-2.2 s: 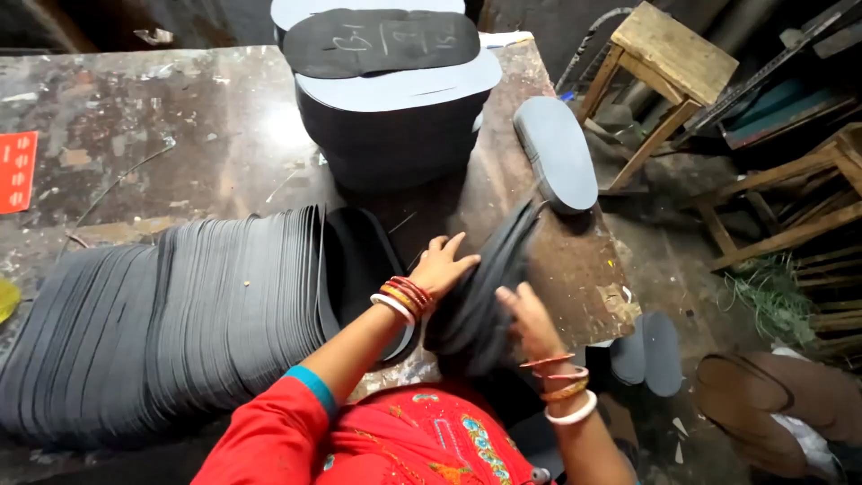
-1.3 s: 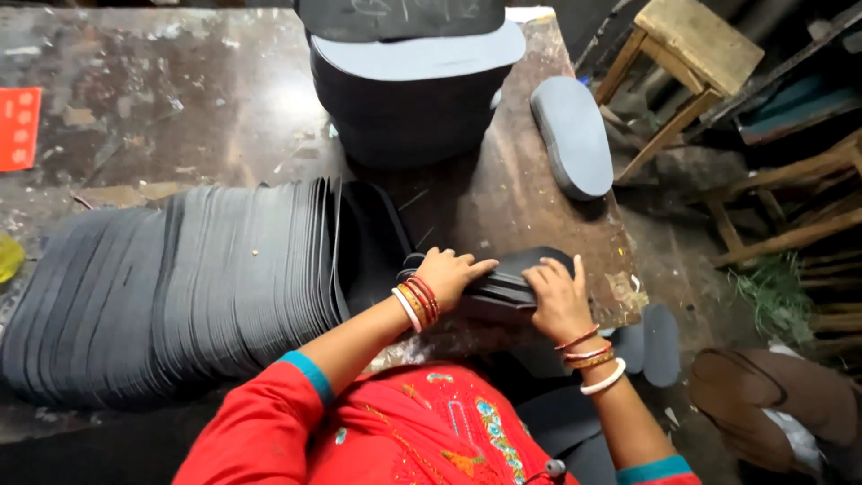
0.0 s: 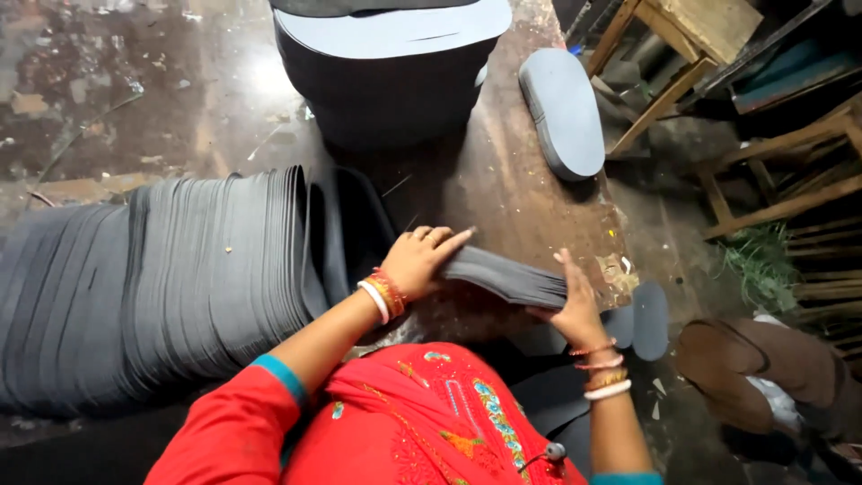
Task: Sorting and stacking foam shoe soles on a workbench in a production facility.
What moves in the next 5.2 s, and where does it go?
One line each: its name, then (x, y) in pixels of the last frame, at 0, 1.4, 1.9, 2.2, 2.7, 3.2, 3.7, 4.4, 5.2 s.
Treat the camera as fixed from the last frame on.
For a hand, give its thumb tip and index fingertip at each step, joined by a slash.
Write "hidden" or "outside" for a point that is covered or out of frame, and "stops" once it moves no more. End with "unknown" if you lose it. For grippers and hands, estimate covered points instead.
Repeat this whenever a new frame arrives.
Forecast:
stack of grey foam soles with a banded top: (501, 276) (520, 185) (516, 185) (534, 165) (520, 151) (530, 130) (526, 115) stops
stack of plain grey foam soles: (562, 113) (562, 113) (575, 114) (576, 116) (587, 136) (590, 128) (585, 108) stops
left hand: (446, 282)/(470, 228) (506, 194)/(487, 161) (509, 184)/(486, 165) (534, 153)/(509, 137) (517, 152)/(494, 151) (527, 146)/(504, 143) (293, 230)/(283, 214) (262, 300)/(248, 283) (293, 266)/(281, 241)
right hand: (530, 307)/(566, 248) (600, 173)/(624, 167) (585, 158)/(583, 165) (587, 160)/(583, 165) (600, 182)/(596, 185) (602, 172)/(601, 180) (429, 236)/(429, 239) (349, 259)/(297, 231) (346, 237)/(300, 234)

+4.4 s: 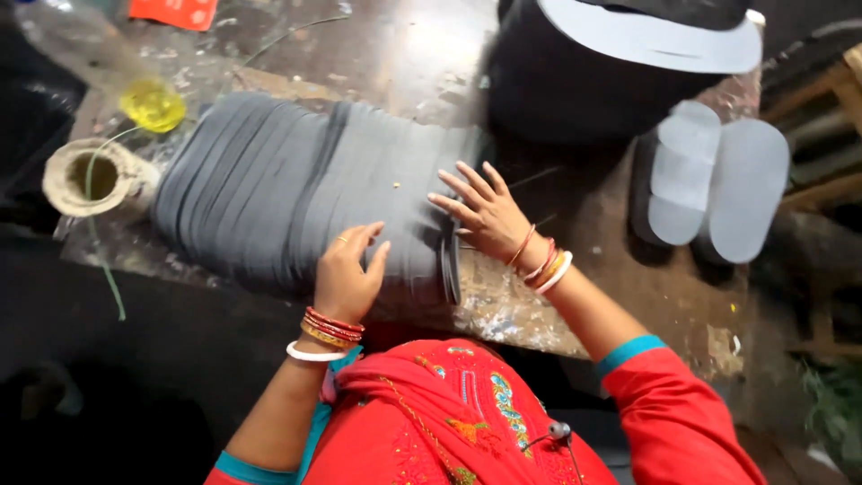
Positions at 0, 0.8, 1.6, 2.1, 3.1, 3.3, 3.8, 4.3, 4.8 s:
fanned bunch of grey and black foam soles: hidden (450, 208) (538, 250) (514, 245) (486, 239) (489, 240) (476, 231) (494, 242) (485, 245)
grey foam sole: hidden hidden hidden hidden (606, 279) (608, 249) stops
black foam sole: hidden hidden hidden hidden (500, 243) (514, 246) (548, 257) (644, 297) (644, 297)
left hand: (382, 244)/(376, 223) (411, 223)/(408, 195) (476, 244)/(509, 220) (491, 256)/(514, 260) (463, 255)/(482, 240) (473, 261)/(487, 245) (475, 262)/(488, 246) (469, 252)/(485, 242) (460, 254)/(477, 242)
right hand: (459, 237)/(430, 193) (465, 216)/(429, 196) (569, 243)/(560, 229) (598, 260)/(609, 242) (624, 282)/(659, 263) (556, 261)/(569, 241) (576, 271)/(594, 250) (544, 311)/(570, 281) (579, 313)/(616, 303)

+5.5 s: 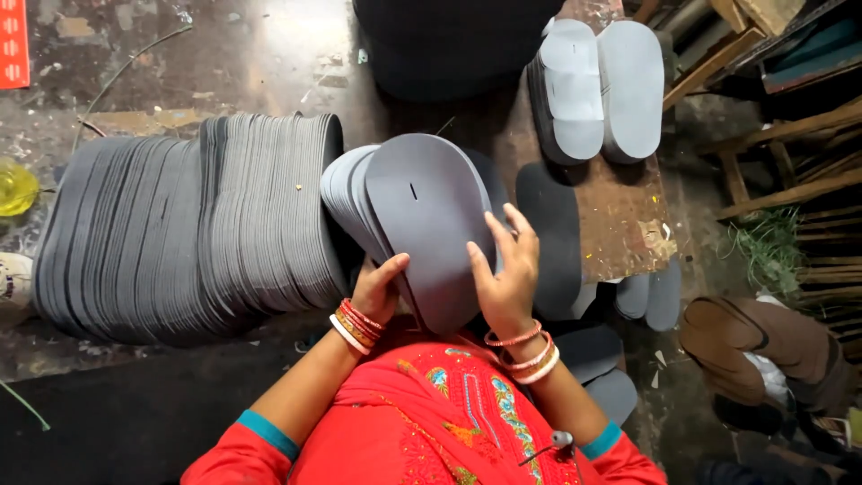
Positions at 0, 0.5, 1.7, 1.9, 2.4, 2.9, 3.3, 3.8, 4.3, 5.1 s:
fanned bunch of grey and black foam soles: (408, 226) (343, 197) (419, 213) (382, 205) (389, 205) (405, 214) (382, 216) (362, 218) (391, 217) (375, 221)
grey foam sole: (428, 232) (509, 196) (514, 226) (514, 226) hidden hidden hidden hidden hidden hidden
grey foam sole: hidden hidden (474, 210) (495, 193) (545, 203) (545, 203) (545, 203) (545, 203) hidden hidden
black foam sole: hidden hidden hidden hidden (422, 206) (568, 236) (568, 236) (568, 236) (568, 236) hidden
grey foam sole: hidden hidden hidden hidden hidden (425, 222) (403, 220) (417, 218) (502, 195) hidden
black foam sole: hidden hidden hidden hidden hidden hidden hidden hidden (440, 223) (573, 239)
left hand: (404, 257)/(406, 229) (316, 237)/(337, 213) (397, 243)/(404, 214) (399, 241)/(399, 210) (397, 243)/(398, 214) (399, 242)/(401, 216) (384, 238)/(382, 210) (379, 240)/(382, 222) (396, 242)/(396, 215) (380, 244)/(375, 219)
right hand: (469, 247)/(489, 215) (537, 204)/(558, 171) (552, 217)/(589, 186) (472, 225)/(503, 186) (454, 225)/(482, 181) (505, 222)/(528, 187) (464, 228)/(483, 194) (465, 233)/(468, 208) (474, 242)/(492, 208) (540, 202)/(551, 178)

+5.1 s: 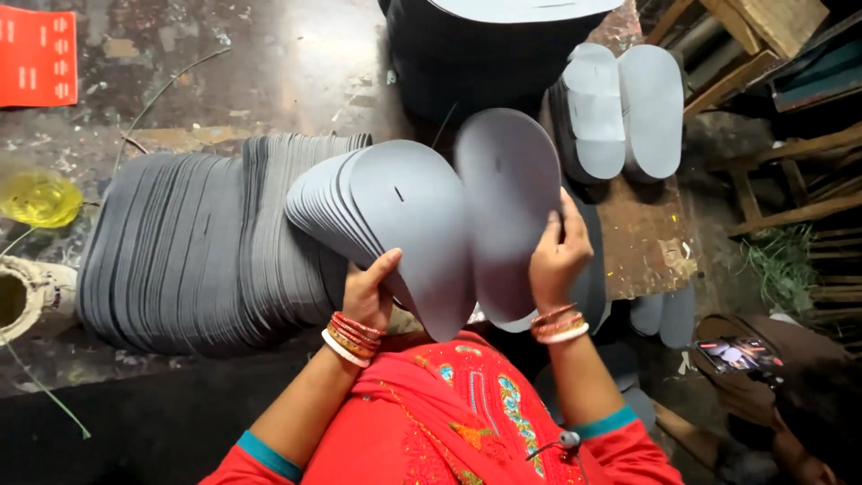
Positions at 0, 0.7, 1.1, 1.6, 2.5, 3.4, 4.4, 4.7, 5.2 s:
fanned bunch of grey and black foam soles: (391, 232) (416, 228) (377, 216) (408, 225) (408, 227) (403, 221) (416, 211) (420, 215) (390, 213)
grey foam sole: (509, 213) (507, 194) hidden hidden hidden hidden hidden hidden hidden
grey foam sole: (412, 236) (439, 235) (475, 212) hidden hidden hidden hidden hidden hidden
black foam sole: hidden hidden (395, 216) (521, 210) (572, 245) (572, 245) hidden hidden hidden
black foam sole: hidden hidden hidden hidden hidden (463, 215) (592, 243) hidden hidden
black foam sole: hidden hidden hidden hidden hidden hidden (449, 221) (566, 212) (587, 239)
grey foam sole: hidden hidden hidden hidden hidden hidden hidden (436, 225) (470, 223)
left hand: (395, 254)/(390, 230) (414, 253)/(407, 228) (387, 248)/(380, 224) (403, 253)/(401, 226) (406, 257)/(414, 233) (411, 243)/(409, 216) (415, 245)/(408, 217) (399, 253)/(401, 249) (421, 246)/(415, 220)
right hand: (552, 215)/(563, 191) (491, 230)/(507, 201) (541, 225)/(547, 199) (572, 223)/(578, 225) (481, 233)/(493, 209) (514, 231)/(534, 206) (497, 230)/(525, 204) (608, 230)/(620, 220) (526, 219)/(533, 193)

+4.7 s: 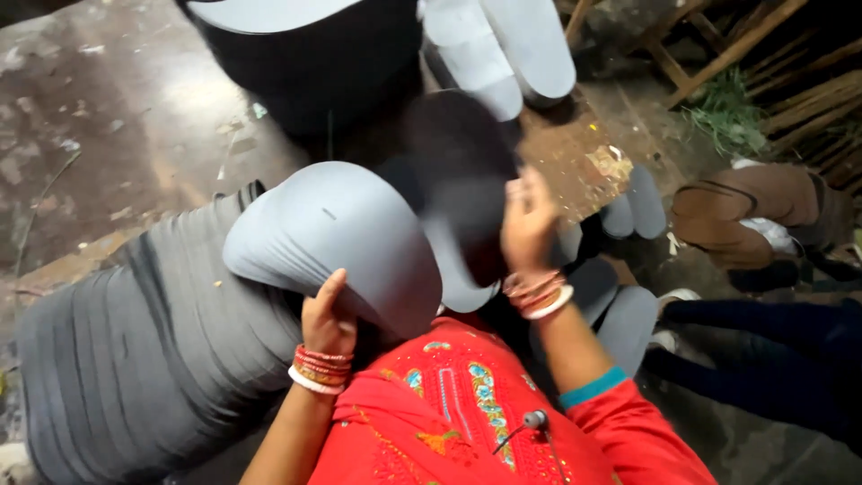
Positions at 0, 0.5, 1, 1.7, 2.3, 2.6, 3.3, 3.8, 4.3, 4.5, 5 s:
fanned bunch of grey and black foam soles: (341, 245) (298, 265) (310, 266) (312, 274) (320, 264) (322, 266) (319, 269) (297, 279) (300, 283) (317, 276) (296, 282)
black foam sole: (465, 186) (479, 212) (479, 212) hidden hidden hidden hidden hidden hidden hidden hidden
black foam sole: hidden hidden (388, 231) (505, 222) hidden hidden hidden hidden hidden hidden hidden
grey foam sole: hidden hidden hidden (419, 207) (429, 245) hidden hidden hidden hidden hidden hidden
black foam sole: hidden hidden hidden (333, 271) (478, 196) (465, 224) hidden hidden hidden hidden hidden
black foam sole: hidden hidden hidden hidden hidden hidden (419, 196) (458, 223) (458, 223) hidden hidden
grey foam sole: hidden hidden hidden hidden hidden hidden (343, 266) (350, 267) (396, 255) (414, 251) hidden
black foam sole: hidden hidden hidden hidden hidden hidden hidden hidden (349, 254) (465, 184) (482, 208)
grey foam sole: hidden hidden hidden hidden hidden hidden hidden hidden hidden (343, 270) (399, 224)
left hand: (336, 291)/(338, 286) (341, 282)/(328, 259) (339, 284)/(331, 262) (334, 289)/(323, 271) (334, 286)/(337, 272) (344, 287)/(339, 268) (335, 287)/(337, 276) (343, 290)/(340, 276) (332, 289)/(328, 273) (330, 293)/(330, 275) (333, 292)/(332, 284)
right hand: (512, 184)/(520, 168) (424, 214)/(417, 187) (456, 219)/(449, 196) (456, 189)/(447, 167) (506, 176)/(521, 156) (377, 250)/(387, 205) (475, 190)/(478, 189) (391, 244)/(384, 217) (406, 233)/(408, 215) (502, 170)/(506, 157) (437, 211)/(427, 182)

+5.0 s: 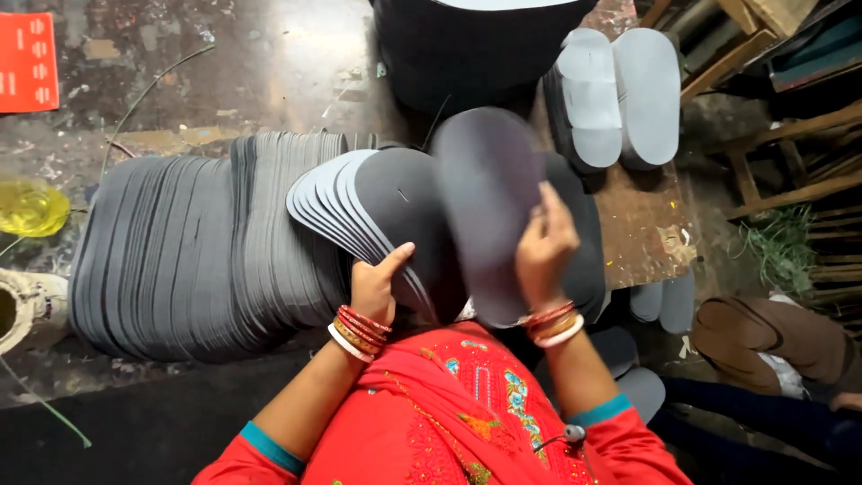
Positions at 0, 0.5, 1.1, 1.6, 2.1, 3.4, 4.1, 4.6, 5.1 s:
fanned bunch of grey and black foam soles: (377, 226) (406, 227) (388, 228) (395, 217) (377, 210) (396, 216) (431, 225) (411, 229) (394, 219)
grey foam sole: (490, 213) (497, 269) hidden hidden hidden hidden hidden hidden hidden
black foam sole: (408, 232) (537, 203) (584, 242) hidden hidden hidden hidden hidden hidden
grey foam sole: hidden (427, 232) (502, 198) (510, 230) (510, 230) hidden hidden hidden hidden
black foam sole: hidden hidden (416, 234) (538, 185) (592, 218) stops
black foam sole: hidden hidden hidden hidden hidden (503, 213) (514, 196) (514, 196) (495, 245)
left hand: (407, 249)/(406, 242) (416, 249)/(417, 235) (407, 248)/(402, 232) (396, 247)/(399, 242) (381, 267)/(401, 233) (400, 244)/(402, 238) (438, 250)/(434, 230) (417, 259)/(408, 235) (392, 250)/(395, 243)
right hand: (535, 215)/(538, 185) (586, 209)/(594, 201) (542, 210)/(549, 186) (584, 197)/(593, 197) (499, 223)/(493, 191) (546, 212)/(557, 191) (510, 231)/(520, 205) (503, 222)/(507, 201) (518, 227)/(527, 219)

